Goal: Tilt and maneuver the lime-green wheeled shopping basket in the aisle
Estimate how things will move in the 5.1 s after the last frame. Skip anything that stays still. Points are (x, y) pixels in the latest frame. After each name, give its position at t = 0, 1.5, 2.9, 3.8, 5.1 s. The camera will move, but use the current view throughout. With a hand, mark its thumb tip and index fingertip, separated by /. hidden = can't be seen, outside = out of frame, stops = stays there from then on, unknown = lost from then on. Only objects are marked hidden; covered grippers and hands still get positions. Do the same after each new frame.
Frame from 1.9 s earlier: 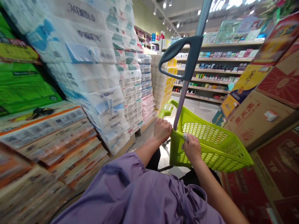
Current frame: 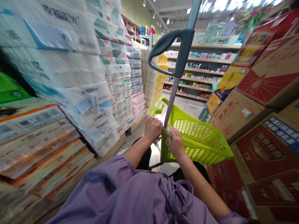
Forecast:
lime-green wheeled shopping basket: (187, 133) (187, 134) (176, 131) (175, 129) (165, 129)
small gray cloth: (169, 133) (167, 134) (161, 132) (171, 134) (159, 136)
left hand: (162, 124)/(161, 126) (162, 124)/(160, 126) (152, 121)/(151, 123) (150, 119)/(150, 121) (154, 132)/(154, 132)
right hand: (171, 137)/(168, 128) (170, 137)/(167, 127) (164, 136)/(162, 126) (173, 136)/(170, 131) (163, 138)/(161, 130)

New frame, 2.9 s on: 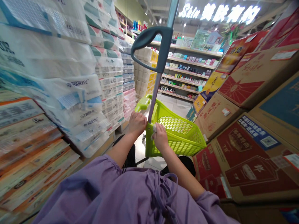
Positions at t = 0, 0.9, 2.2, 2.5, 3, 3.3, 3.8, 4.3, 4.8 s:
lime-green wheeled shopping basket: (169, 129) (168, 127) (159, 127) stops
small gray cloth: (154, 129) (164, 132) (152, 134) (166, 139) (164, 139) (154, 135) (156, 136) (154, 136) (167, 140)
left hand: (146, 119)/(145, 122) (144, 117)/(144, 119) (148, 130)/(148, 130) (148, 131)/(148, 130) (149, 131)/(149, 130) (149, 129)/(149, 129) (149, 130)/(149, 129) stops
right hand: (157, 134)/(156, 124) (166, 134)/(163, 129) (156, 136)/(154, 128) (167, 140)/(165, 134) (166, 139)/(164, 132) (157, 137)/(155, 129) (161, 138)/(158, 130) (158, 137)/(155, 129) (170, 141)/(168, 135)

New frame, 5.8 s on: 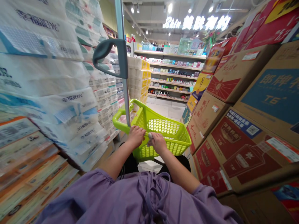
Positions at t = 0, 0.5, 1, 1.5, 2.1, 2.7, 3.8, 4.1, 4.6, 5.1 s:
small gray cloth: (150, 139) (154, 140) (157, 141) (151, 138) (160, 141) (152, 137) (152, 139) (154, 139) (154, 139) (156, 138)
left hand: (144, 135)/(145, 134) (147, 135)/(147, 134) (147, 134)/(147, 133) (148, 136)/(151, 133) (148, 136)/(151, 133) (148, 136)/(151, 133) (145, 134)/(149, 131) (147, 133)/(149, 130) stops
right hand: (153, 139)/(150, 133) (159, 141)/(154, 134) (161, 142)/(158, 134) (154, 139)/(151, 131) (162, 139)/(159, 134) (156, 138)/(152, 132) (154, 138)/(150, 136) (157, 138)/(153, 137) (159, 139)/(155, 132) (159, 141)/(157, 132)

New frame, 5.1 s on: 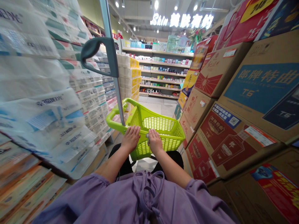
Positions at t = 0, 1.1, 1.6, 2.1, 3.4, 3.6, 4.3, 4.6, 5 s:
lime-green wheeled shopping basket: (148, 127) (148, 128) (148, 124) (146, 121) stops
small gray cloth: (148, 138) (162, 138) (161, 135) (165, 136) (154, 140) (151, 141) (143, 143) (153, 142) (142, 143)
left hand: (140, 136)/(140, 128) (140, 136)/(141, 128) (136, 129)/(139, 121) (143, 132)/(146, 124) (143, 147)/(146, 137) (140, 146)/(143, 137) (139, 147)/(142, 138) (137, 148)/(141, 137) (131, 147)/(133, 135)
right hand: (151, 140)/(149, 131) (164, 138)/(161, 133) (164, 136)/(161, 131) (168, 139)/(166, 133) (157, 141)/(154, 135) (153, 140)/(150, 137) (145, 145)/(142, 138) (157, 141)/(154, 139) (146, 145)/(143, 139)

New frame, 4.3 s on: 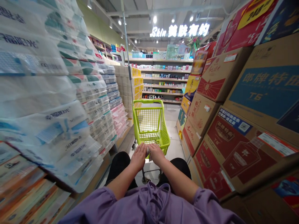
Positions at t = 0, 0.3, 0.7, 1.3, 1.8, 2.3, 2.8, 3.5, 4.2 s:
lime-green wheeled shopping basket: (150, 129) (150, 129) (149, 128) (154, 129) (156, 129) (155, 128) (156, 130) (157, 131) (157, 134)
small gray cloth: (148, 151) (159, 150) (147, 151) (150, 152) (151, 151) (149, 151) (149, 151) (147, 148) (149, 146)
left hand: (144, 156)/(146, 145) (143, 156)/(146, 145) (136, 156)/(138, 143) (141, 157)/(145, 145) (145, 158)/(149, 146) (140, 155)/(145, 143) (144, 157)/(147, 147) (134, 154)/(134, 146) (133, 152)/(135, 144)
right hand: (151, 153)/(147, 146) (163, 149)/(159, 147) (152, 153)/(148, 147) (154, 154)/(150, 146) (154, 153)/(150, 147) (153, 153)/(152, 150) (151, 149)/(149, 149) (151, 146)/(149, 145) (154, 144)/(152, 141)

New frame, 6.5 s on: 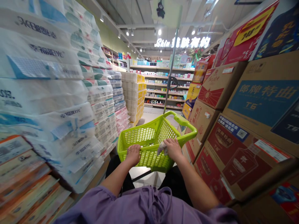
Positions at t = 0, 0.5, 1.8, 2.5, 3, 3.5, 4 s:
small gray cloth: (162, 147) (166, 147) (160, 148) (152, 151) (152, 151) (154, 145) (151, 150)
right hand: (168, 146)/(164, 142) (168, 144)/(166, 143) (162, 146)/(161, 146) (157, 149)/(153, 147) (155, 150)/(152, 148) (160, 143)/(154, 139) (151, 152)/(149, 145)

